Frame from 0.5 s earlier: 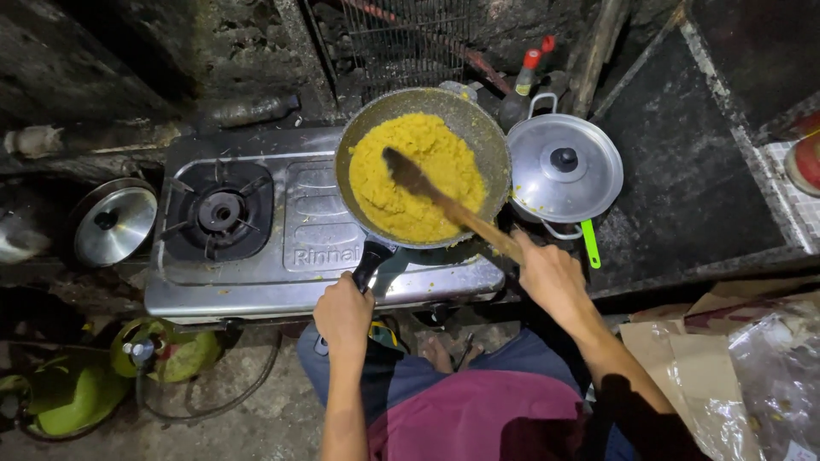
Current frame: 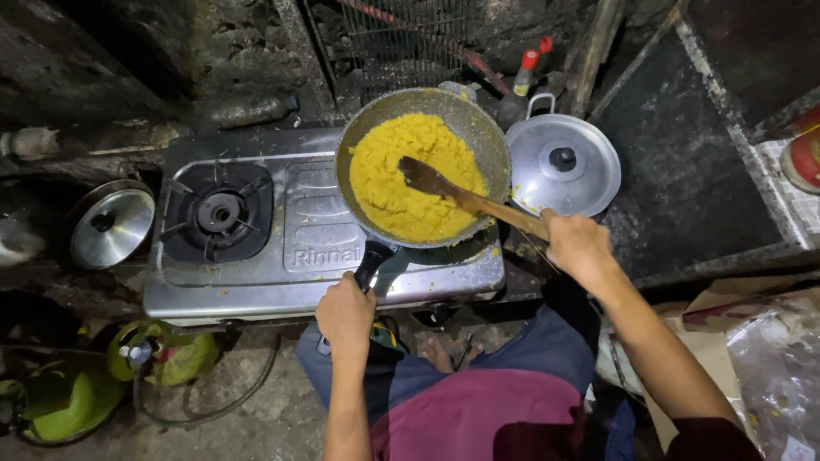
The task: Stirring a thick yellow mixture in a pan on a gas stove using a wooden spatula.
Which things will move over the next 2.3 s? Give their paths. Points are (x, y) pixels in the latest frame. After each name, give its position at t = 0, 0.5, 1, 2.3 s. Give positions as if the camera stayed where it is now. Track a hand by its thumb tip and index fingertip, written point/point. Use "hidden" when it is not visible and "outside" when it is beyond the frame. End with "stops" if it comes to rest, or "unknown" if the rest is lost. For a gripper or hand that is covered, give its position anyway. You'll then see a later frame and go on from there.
wooden spatula: (477, 202) (478, 230) (474, 207) (456, 224)
right hand: (558, 240)/(550, 223) (568, 277)/(551, 243) (563, 243)/(552, 221) (545, 275)/(531, 234)

